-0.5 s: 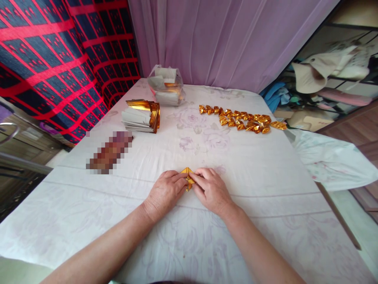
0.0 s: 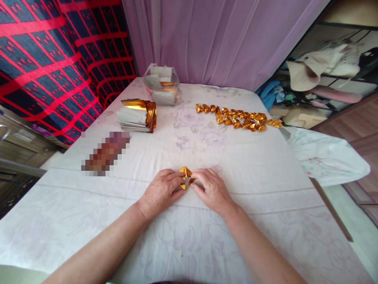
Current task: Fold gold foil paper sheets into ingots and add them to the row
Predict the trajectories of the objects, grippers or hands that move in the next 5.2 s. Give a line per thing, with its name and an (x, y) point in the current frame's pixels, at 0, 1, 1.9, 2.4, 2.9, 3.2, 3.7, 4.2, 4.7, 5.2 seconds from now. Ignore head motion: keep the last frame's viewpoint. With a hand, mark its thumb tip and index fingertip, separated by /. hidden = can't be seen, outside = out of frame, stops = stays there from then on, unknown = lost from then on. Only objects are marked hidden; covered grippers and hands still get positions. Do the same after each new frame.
left hand: (185, 188)/(188, 182) (185, 192)/(186, 186) (179, 185)/(182, 182) (177, 180)/(175, 181) (178, 178)/(174, 181) (177, 178)/(173, 182) (175, 176)/(176, 177) (174, 179)/(184, 172) stops
right hand: (194, 181)/(189, 177) (191, 187)/(187, 183) (193, 183)/(187, 181) (193, 179)/(192, 182) (192, 177)/(194, 181) (193, 177)/(193, 179) (193, 178)/(186, 175) (194, 183)/(186, 175) (199, 188)/(191, 182) (190, 182)/(185, 175)

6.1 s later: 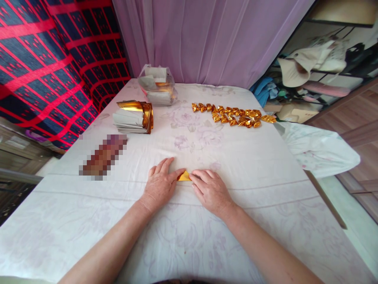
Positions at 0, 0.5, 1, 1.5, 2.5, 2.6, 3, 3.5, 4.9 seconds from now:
left hand: (174, 177)/(184, 170) (174, 177)/(184, 170) (177, 177)/(185, 170) (176, 177)/(185, 170) (171, 178)/(171, 170) (171, 178)/(171, 169) (171, 179)/(171, 169) (171, 179)/(177, 178) (179, 171)/(178, 173)
right hand: (194, 184)/(187, 177) (200, 183)/(194, 182) (185, 177)/(185, 179) (192, 176)/(189, 180) (181, 175)/(183, 174) (180, 175)/(182, 173) (182, 172)/(183, 173) (186, 167)/(186, 169) (196, 171)/(191, 171)

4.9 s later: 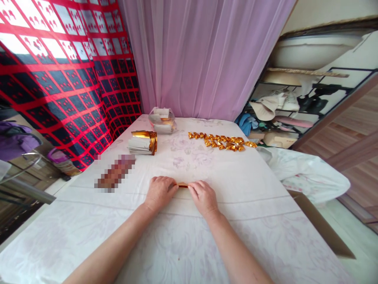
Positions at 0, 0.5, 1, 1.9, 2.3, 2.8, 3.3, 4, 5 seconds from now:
folded gold foil ingot: (183, 185) (187, 168) stops
left hand: (177, 185)/(176, 187) (181, 168)/(181, 169) (181, 163)/(181, 164) (180, 165)/(181, 169) (181, 167)/(182, 170) (182, 167)/(183, 170) (181, 165)/(181, 168) (180, 165)/(180, 171) (183, 164)/(181, 170)
right hand: (191, 185)/(187, 186) (194, 168)/(191, 167) (193, 164)/(190, 163) (194, 164)/(191, 167) stops

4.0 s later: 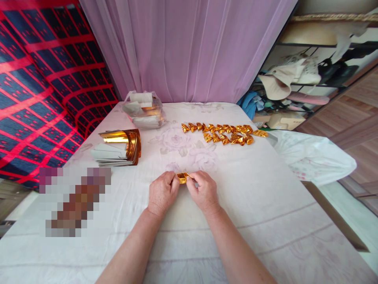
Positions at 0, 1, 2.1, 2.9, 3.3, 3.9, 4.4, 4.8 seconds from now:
folded gold foil ingot: (182, 178) (184, 177) (184, 176) (184, 173) (194, 143) (198, 138) stops
left hand: (173, 177)/(175, 184) (177, 177)/(176, 184) (175, 175)/(176, 182) (175, 170)/(174, 168) (161, 165)/(166, 164) (166, 165)/(169, 165) stops
right hand: (191, 176)/(187, 181) (192, 175)/(189, 180) (194, 175)/(191, 178) (193, 177)/(192, 185) (200, 148)/(198, 152) (202, 142)/(202, 144) stops

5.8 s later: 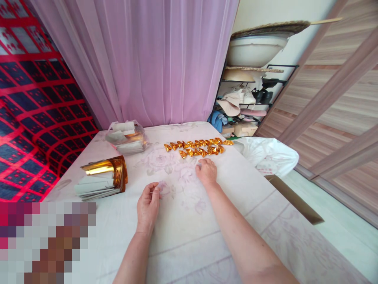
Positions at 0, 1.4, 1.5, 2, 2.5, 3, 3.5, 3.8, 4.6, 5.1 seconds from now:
right hand: (198, 166)/(198, 162) (208, 158)/(210, 154) (208, 159)/(210, 153) (208, 159)/(210, 151) (208, 159)/(210, 152) (204, 160)/(202, 155) (200, 160)/(198, 152) (193, 161)/(191, 156) (191, 172)/(188, 171) (192, 174)/(187, 172)

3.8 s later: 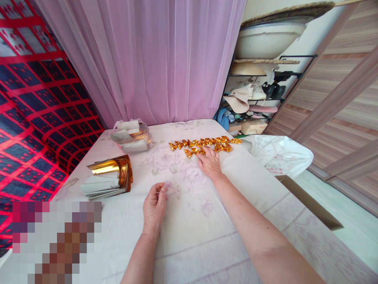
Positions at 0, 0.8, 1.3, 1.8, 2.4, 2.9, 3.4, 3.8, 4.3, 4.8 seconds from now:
small bunch of gold foil sheets: hidden hidden hidden hidden hidden hidden (110, 169) (111, 168) (109, 170) (135, 163)
left hand: (165, 187)/(164, 185) (164, 188)/(165, 186) (162, 189)/(163, 186) (132, 206)/(136, 201) (107, 209)/(117, 207) (110, 207)/(119, 206) (101, 209)/(113, 207) stops
right hand: (199, 160)/(196, 155) (197, 172)/(193, 171) (198, 173)/(193, 172) (187, 176)/(181, 173) (123, 179)/(124, 184) (115, 179)/(119, 182) (122, 167)/(119, 166) (119, 169)/(119, 167) (120, 167)/(120, 169) (143, 155)/(141, 156)

